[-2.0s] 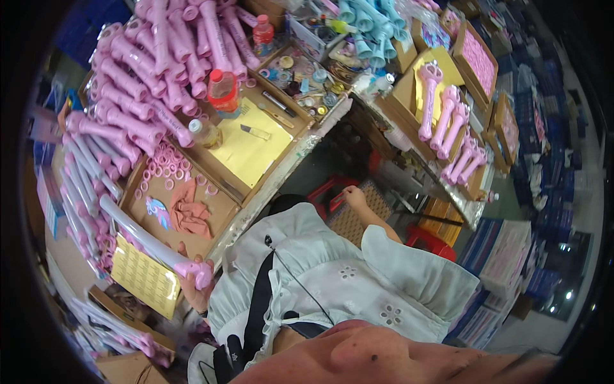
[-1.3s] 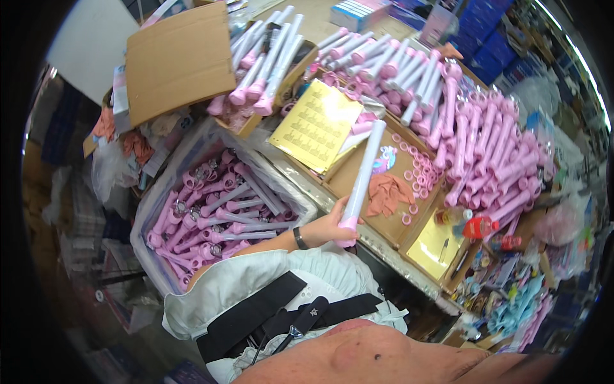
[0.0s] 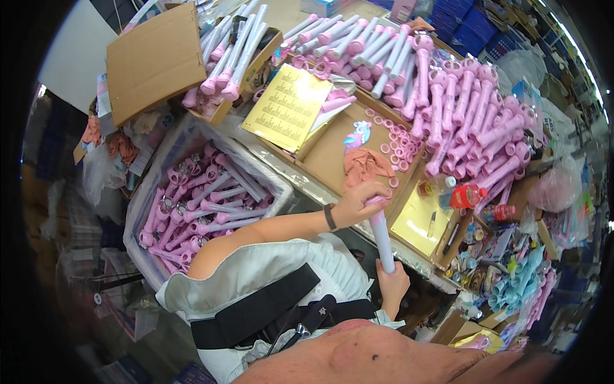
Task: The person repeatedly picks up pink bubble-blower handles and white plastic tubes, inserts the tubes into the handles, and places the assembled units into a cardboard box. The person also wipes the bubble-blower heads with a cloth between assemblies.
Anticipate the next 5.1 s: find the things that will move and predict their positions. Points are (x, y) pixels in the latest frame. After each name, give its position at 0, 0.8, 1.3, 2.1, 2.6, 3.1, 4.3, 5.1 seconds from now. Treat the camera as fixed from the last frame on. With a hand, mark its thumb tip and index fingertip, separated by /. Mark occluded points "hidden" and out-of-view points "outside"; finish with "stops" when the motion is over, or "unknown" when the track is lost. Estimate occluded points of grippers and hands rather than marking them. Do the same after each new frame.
white tube wand with pink head: (381, 233) (418, 227) (424, 242) (418, 240) (417, 241) (421, 250) (404, 212) (394, 199)
left hand: (384, 205)/(388, 197) (443, 195)/(440, 195) (450, 211)/(445, 214) (443, 211)/(438, 211) (440, 211)/(436, 210) (442, 219)/(442, 219) (412, 190)/(418, 188) (394, 161)/(408, 177)
right hand: (378, 262)/(389, 271) (407, 331)/(408, 336) (405, 335)/(406, 337) (411, 336)/(414, 335) (411, 337)/(413, 336) (405, 342)/(405, 342) (421, 177)/(427, 164) (406, 162)/(404, 137)

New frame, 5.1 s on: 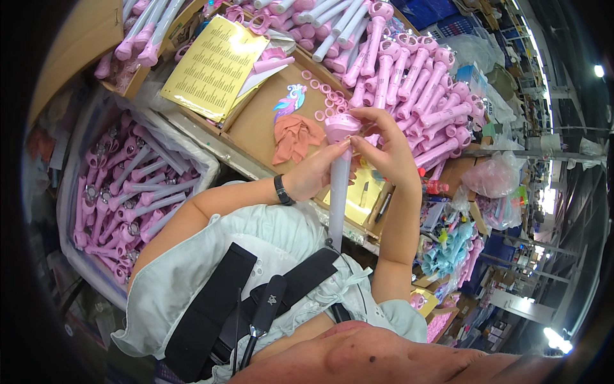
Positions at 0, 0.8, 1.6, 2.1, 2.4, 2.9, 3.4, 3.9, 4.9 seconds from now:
white tube wand with pink head: (340, 180) (350, 186) (330, 169) (318, 183) (323, 178) (301, 172) (198, 71) outside outside
left hand: (341, 138)/(354, 155) (347, 144)/(359, 156) (328, 131)/(336, 141) (313, 161)/(313, 154) (322, 169)/(317, 149) (267, 144)/(264, 111) (153, 113)/(160, 97) (152, 22)/(139, 18) (148, 15)/(141, 7)
right hand: (356, 141)/(356, 113) (357, 147)/(355, 119) (338, 214)/(343, 198) (337, 217)/(328, 206) (354, 204)/(336, 216) (338, 207)/(316, 200) (367, 131)/(352, 122) (335, 164)/(324, 159) (321, 166)/(311, 166)

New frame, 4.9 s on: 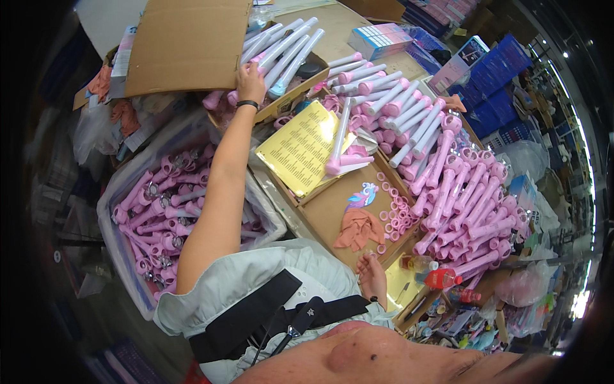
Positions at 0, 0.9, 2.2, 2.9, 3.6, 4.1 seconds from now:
white tube wand with pink head: (282, 46) (288, 54) (295, 73) stops
white tube wand with pink head: (340, 137) (340, 137) (339, 137) (259, 40) (269, 46) (269, 50)
left hand: (262, 74)/(258, 64) (288, 31)/(296, 30) (338, 152)/(338, 150) (268, 26)/(257, 11) (262, 59)/(268, 54) (226, 235)/(227, 237)
right hand: (375, 259)/(366, 256) (370, 260)/(361, 257) (366, 258)/(359, 255) (366, 261)/(358, 259) (368, 263)/(361, 261) (354, 250)/(349, 251)

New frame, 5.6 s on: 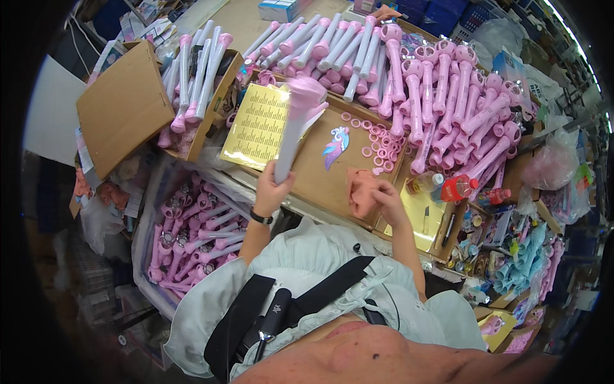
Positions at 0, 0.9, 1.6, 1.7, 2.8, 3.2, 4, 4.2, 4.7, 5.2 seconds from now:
white tube wand with pink head: (293, 130) (335, 184) (350, 221) (350, 222) (359, 231) (363, 176) (315, 202) (311, 201) (321, 196) (327, 192)
salmon-orange cloth: (364, 192) (345, 172) (320, 201) (321, 201) (319, 202) (336, 176) (402, 186) (388, 201) (401, 220) (399, 223)
left hand: (293, 175)/(286, 167) (311, 217)/(306, 205) (338, 210)/(338, 193) (340, 210)/(340, 193) (326, 195)/(332, 189) (325, 206)/(323, 179) (271, 225)/(230, 169) (262, 220)/(228, 165) (245, 181)/(254, 150) (268, 200)/(262, 166)
right hand: (373, 192)/(370, 186) (355, 148)/(352, 148) (367, 199)/(346, 184) (367, 200)/(345, 184) (330, 246)/(366, 194) (341, 190)/(363, 151) (386, 193)/(387, 180) (383, 202)/(383, 186) (407, 212)/(410, 196) (425, 188)/(423, 183)

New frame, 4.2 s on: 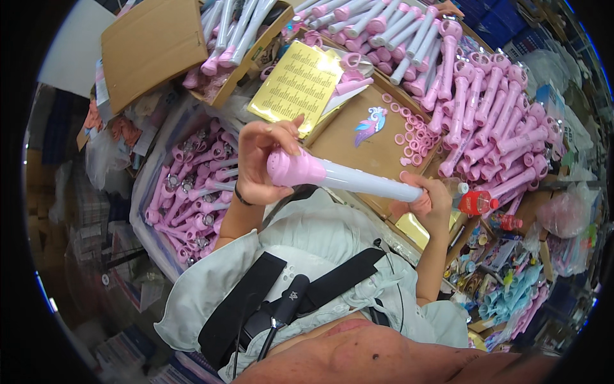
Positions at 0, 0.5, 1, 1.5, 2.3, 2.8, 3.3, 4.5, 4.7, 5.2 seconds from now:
white tube wand with pink head: (343, 179) (354, 175) (360, 173) (364, 176) (300, 154) (381, 65) (399, 16) hidden hidden hidden
white tube wand with pink head: hidden hidden hidden hidden hidden hidden hidden (248, 210) (243, 202) (289, 167)
salmon-orange cloth: (413, 197) (420, 219) (415, 221) (423, 216) (387, 172) (387, 168) (387, 168) (387, 168) (386, 166) (374, 160)
left hand: (288, 188)/(267, 121) (278, 142)/(293, 109) (296, 166)/(300, 128) (301, 165)/(292, 120) (321, 158)/(321, 140) (314, 183)/(308, 161) (293, 211)/(285, 198) (248, 192)/(253, 196) (236, 189)/(235, 198) (304, 161)/(300, 152)
right hand: (410, 196)/(416, 181) (431, 214)/(438, 199) (453, 195)/(453, 189) (461, 194)/(459, 191) (369, 173)/(383, 153) (380, 110)/(387, 106) (386, 24)/(406, 25) (379, 189)/(381, 181) (382, 168)/(390, 157) (381, 150)/(380, 149)

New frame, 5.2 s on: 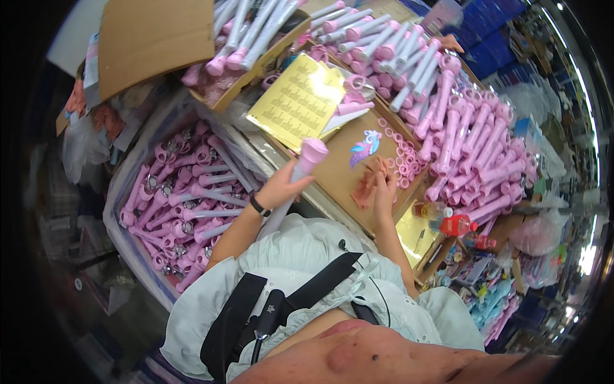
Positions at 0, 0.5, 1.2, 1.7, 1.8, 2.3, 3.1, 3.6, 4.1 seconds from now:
white tube wand with pink head: (293, 184) (346, 183) (375, 194) (385, 186) (387, 190) (387, 181) (411, 178) (339, 182) (323, 183)
salmon-orange cloth: (370, 182) (371, 179) (394, 201) (393, 163) (397, 171) (398, 170) (383, 177) (350, 214) (389, 237)
left hand: (310, 181)/(303, 170) (347, 203)/(343, 182) (329, 220)/(332, 201) (345, 228)/(343, 214) (341, 233)/(341, 219) (348, 219)/(341, 203) (355, 201)/(356, 177) (332, 163)/(329, 138) (254, 158)/(268, 118)
right hand: (378, 173)/(376, 172) (391, 163)/(386, 161) (426, 165)/(427, 161) (434, 160)/(443, 150) (446, 164)/(446, 149) (441, 167)/(431, 155) (394, 184)/(391, 161) (350, 221)/(347, 197) (387, 233)/(378, 206)

